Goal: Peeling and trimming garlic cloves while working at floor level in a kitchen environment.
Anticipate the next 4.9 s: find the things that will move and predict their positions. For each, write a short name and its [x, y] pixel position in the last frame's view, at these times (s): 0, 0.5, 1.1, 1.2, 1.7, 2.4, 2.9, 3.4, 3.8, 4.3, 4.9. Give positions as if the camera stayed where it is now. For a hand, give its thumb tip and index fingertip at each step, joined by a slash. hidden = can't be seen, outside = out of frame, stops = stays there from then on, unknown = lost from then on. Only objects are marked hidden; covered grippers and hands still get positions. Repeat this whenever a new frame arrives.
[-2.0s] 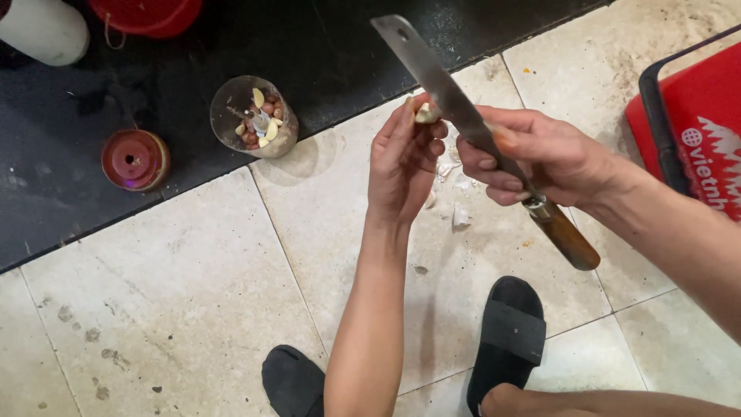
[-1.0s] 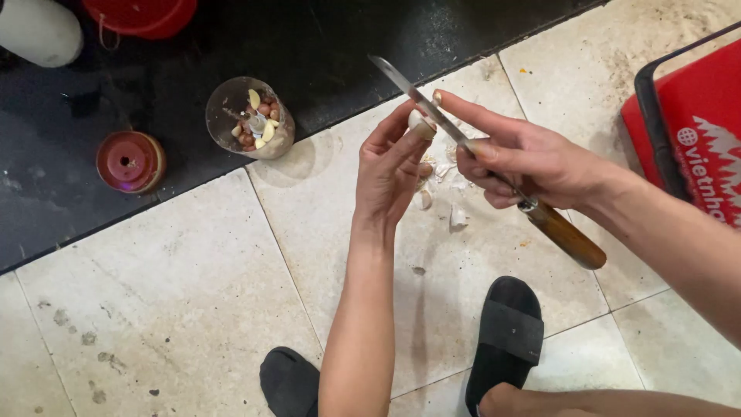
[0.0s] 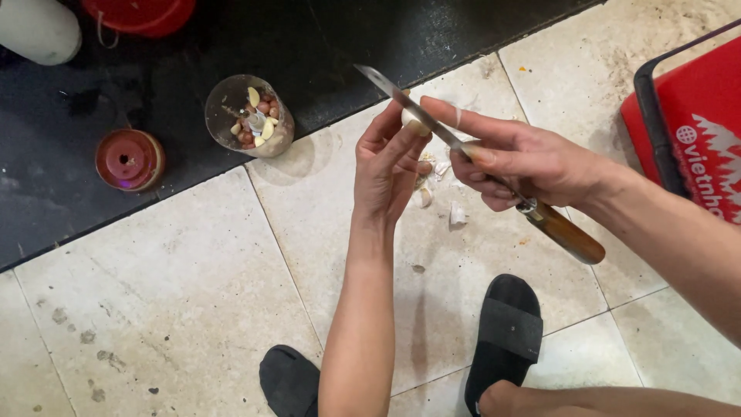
knife with wooden handle: [479, 162] [478, 161] [483, 155] [476, 160] [482, 154] [480, 157] [484, 156] [488, 156] [493, 138] [529, 153] [539, 161]
garlic clove: [412, 117] [414, 118] [415, 121] [411, 118] [412, 121] [419, 119] [415, 117] [429, 124] [424, 132] [353, 109] [238, 151]
left hand: [411, 130]/[406, 97] [414, 130]/[408, 95] [409, 126]/[405, 95] [406, 125]/[403, 98] [399, 128]/[402, 99] [410, 132]/[410, 105] [413, 132]/[412, 106] [428, 140]/[425, 112] [422, 147]/[423, 118] [348, 113]/[344, 93] [456, 145]/[456, 143]
right hand: [479, 159]/[431, 105] [471, 159]/[427, 113] [476, 148]/[434, 99] [471, 155]/[424, 105] [472, 147]/[433, 105] [472, 148]/[429, 111] [473, 145]/[433, 110] [471, 146]/[433, 103] [494, 128]/[445, 101] [495, 128]/[474, 107] [497, 129]/[502, 100]

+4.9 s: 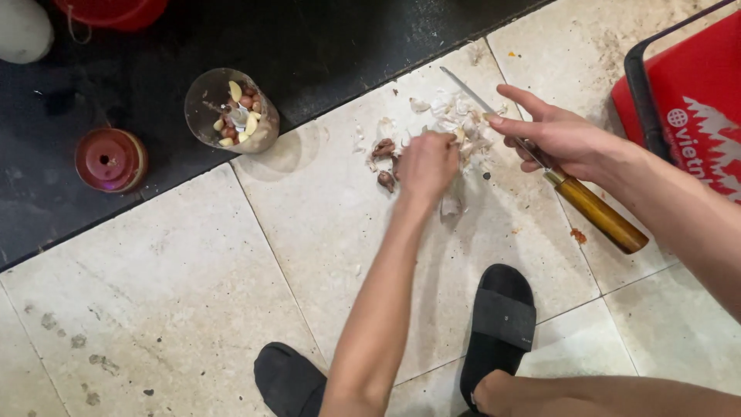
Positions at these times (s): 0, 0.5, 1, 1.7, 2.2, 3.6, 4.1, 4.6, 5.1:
knife with wooden handle: [535, 155] [537, 162] [485, 155] [475, 140] [482, 139] [471, 162] [471, 162] [475, 161] [476, 155]
garlic clove: [457, 136] [458, 140] [430, 104] [423, 105] [417, 105] [406, 119] [405, 120] [412, 123] [412, 121]
left hand: [452, 140]/[452, 138] [451, 143]/[451, 128] [418, 125]/[422, 106] [418, 125]/[418, 109] [400, 112]/[406, 82] [402, 127]/[397, 108] [400, 127]/[397, 108] [403, 129]/[401, 104] [414, 129]/[412, 104]
right hand: [494, 123]/[498, 95] [492, 135]/[477, 133] [445, 161]/[439, 92] [444, 153]/[435, 85] [480, 125]/[434, 98] [456, 142]/[417, 105] [458, 148]/[417, 113] [457, 153]/[418, 118] [466, 149]/[426, 111]

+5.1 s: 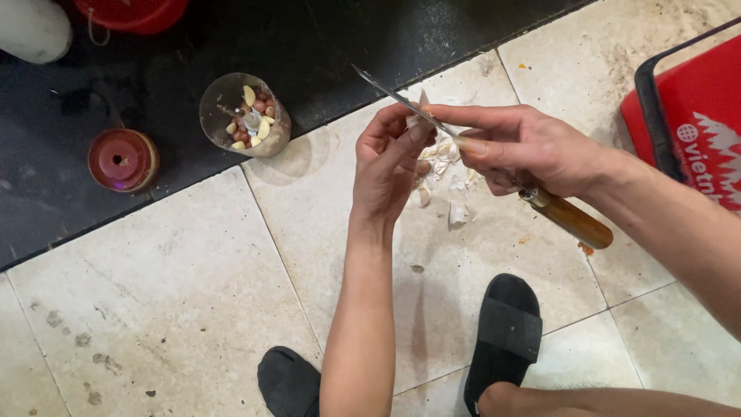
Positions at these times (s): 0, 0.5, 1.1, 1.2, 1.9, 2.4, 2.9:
knife with wooden handle: [479, 156] [518, 113] [486, 150] [487, 151] [496, 138] [541, 150] [551, 158]
garlic clove: [416, 122] [424, 119] [428, 118] [426, 120] [419, 119] [284, 86] hidden
left hand: [417, 130]/[415, 106] [424, 138]/[420, 103] [424, 139]/[424, 111] [424, 140]/[422, 111] [407, 124]/[428, 117] [290, 98]/[289, 89] [452, 128]/[451, 117]
right hand: [469, 151]/[429, 113] [502, 97]/[471, 53] [479, 132]/[436, 101] [478, 136]/[437, 105] [490, 120]/[450, 90] [505, 109]/[489, 95] [512, 114]/[509, 107]

